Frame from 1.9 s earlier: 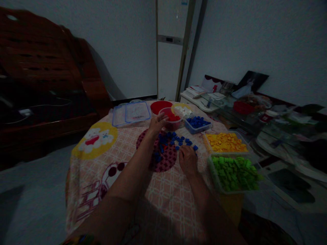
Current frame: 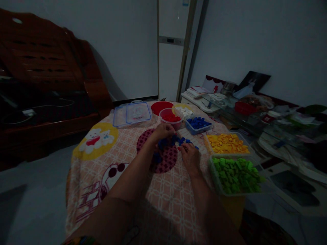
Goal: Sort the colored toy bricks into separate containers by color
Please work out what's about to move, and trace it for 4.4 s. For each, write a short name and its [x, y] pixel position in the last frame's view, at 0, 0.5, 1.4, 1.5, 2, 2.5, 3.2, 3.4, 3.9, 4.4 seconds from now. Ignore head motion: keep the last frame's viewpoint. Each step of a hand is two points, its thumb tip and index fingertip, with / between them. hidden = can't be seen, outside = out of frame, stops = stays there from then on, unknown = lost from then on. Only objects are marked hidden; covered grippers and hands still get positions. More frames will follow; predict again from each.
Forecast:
left hand: [176, 134]/[174, 133] [165, 118]/[163, 115] [179, 144]/[180, 144] [181, 145]/[182, 146] [173, 125]/[172, 123] [164, 118]/[162, 112] [160, 117]/[160, 114] [159, 117]/[159, 114] [157, 126]/[157, 125] [156, 130]/[158, 128]
right hand: [182, 146]/[180, 147] [183, 147]/[180, 146] [182, 146]/[180, 146] [183, 146]/[181, 146] [185, 146]/[182, 144] [192, 145]/[191, 140] [183, 138]/[178, 133] [190, 142]/[188, 140] [180, 152]/[182, 152] unknown

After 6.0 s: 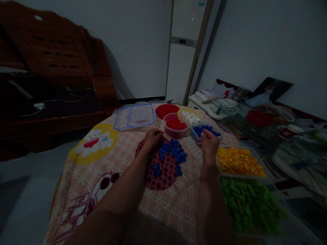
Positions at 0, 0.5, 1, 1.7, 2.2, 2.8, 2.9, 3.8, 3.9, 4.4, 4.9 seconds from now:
small blue toy brick: hidden hidden [181, 144] [202, 132] hidden hidden hidden hidden hidden hidden hidden
small blue toy brick: hidden hidden hidden hidden [179, 149] [185, 141] [186, 141] hidden hidden hidden hidden
small blue toy brick: hidden hidden hidden hidden hidden [182, 153] [182, 153] [182, 153] [182, 153] [183, 152] [203, 135]
right hand: [202, 134]/[203, 130] [179, 143]/[173, 140] [182, 145]/[178, 142] [203, 134]/[203, 130] [181, 149]/[181, 149] [188, 145]/[183, 139] [188, 145]/[184, 140] [189, 143]/[189, 146] [185, 150]/[187, 153] [186, 154]/[185, 154] [204, 134]/[206, 130]

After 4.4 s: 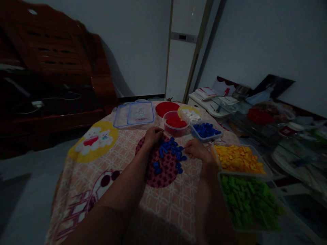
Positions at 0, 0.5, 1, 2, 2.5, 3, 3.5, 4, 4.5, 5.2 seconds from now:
small blue toy brick: [183, 150] [203, 132] hidden hidden hidden hidden hidden hidden hidden hidden
small blue toy brick: hidden hidden hidden hidden hidden hidden hidden [177, 150] [177, 150] [184, 138]
right hand: [186, 151]/[186, 152] [204, 132]/[206, 128] [195, 135]/[193, 133] [197, 133]/[197, 132] [189, 134]/[187, 135] [173, 146]/[174, 147] [179, 145]/[175, 145] [203, 131]/[209, 126] [180, 144]/[178, 142] [184, 140]/[184, 139]

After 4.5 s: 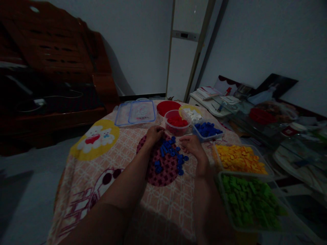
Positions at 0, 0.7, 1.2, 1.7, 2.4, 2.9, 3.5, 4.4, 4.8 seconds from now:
small blue toy brick: [178, 149] [185, 137] [202, 132] hidden hidden hidden hidden hidden hidden
small blue toy brick: hidden hidden hidden hidden [171, 138] [206, 130] hidden hidden hidden
small blue toy brick: hidden hidden hidden hidden hidden [173, 142] [173, 142] [191, 133] [204, 131]
right hand: [181, 143]/[179, 141] [185, 139]/[185, 138] [205, 131]/[213, 128] [175, 138]/[174, 134] [174, 142]/[170, 140] [208, 129]/[211, 126] [178, 139]/[174, 136] [191, 134]/[192, 132] [205, 131]/[207, 128]

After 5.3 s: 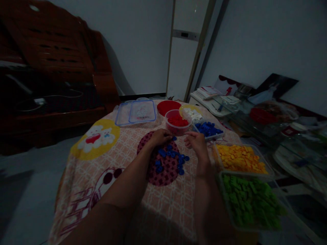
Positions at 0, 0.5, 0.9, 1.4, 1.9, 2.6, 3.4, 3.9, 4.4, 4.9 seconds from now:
small blue toy brick: [174, 138] [177, 144] [181, 140] [203, 131] hidden hidden hidden hidden hidden hidden
small blue toy brick: hidden hidden [169, 147] [169, 147] [169, 147] [169, 147] [169, 147] [169, 146] [182, 137] [207, 130]
left hand: [171, 138]/[173, 139] [169, 140]/[171, 138] [168, 143]/[169, 142] [164, 146]/[170, 140] [166, 134]/[168, 133] stops
right hand: [187, 136]/[184, 134] [179, 146]/[177, 144] [181, 143]/[179, 141] [207, 131]/[210, 127] [183, 138]/[180, 136] [174, 144]/[173, 147] [197, 129]/[196, 127] [166, 150]/[166, 149] [179, 141]/[177, 138] [206, 131]/[214, 125]

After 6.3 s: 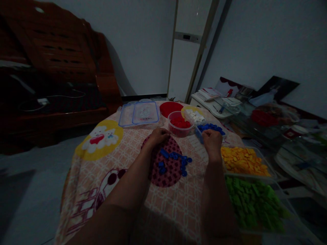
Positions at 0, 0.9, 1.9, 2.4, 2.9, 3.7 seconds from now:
right hand: [203, 133]/[201, 133] [182, 152]/[181, 153] [177, 143]/[174, 144] [169, 149]/[169, 153] [168, 152]/[167, 155] [208, 133]/[206, 132]

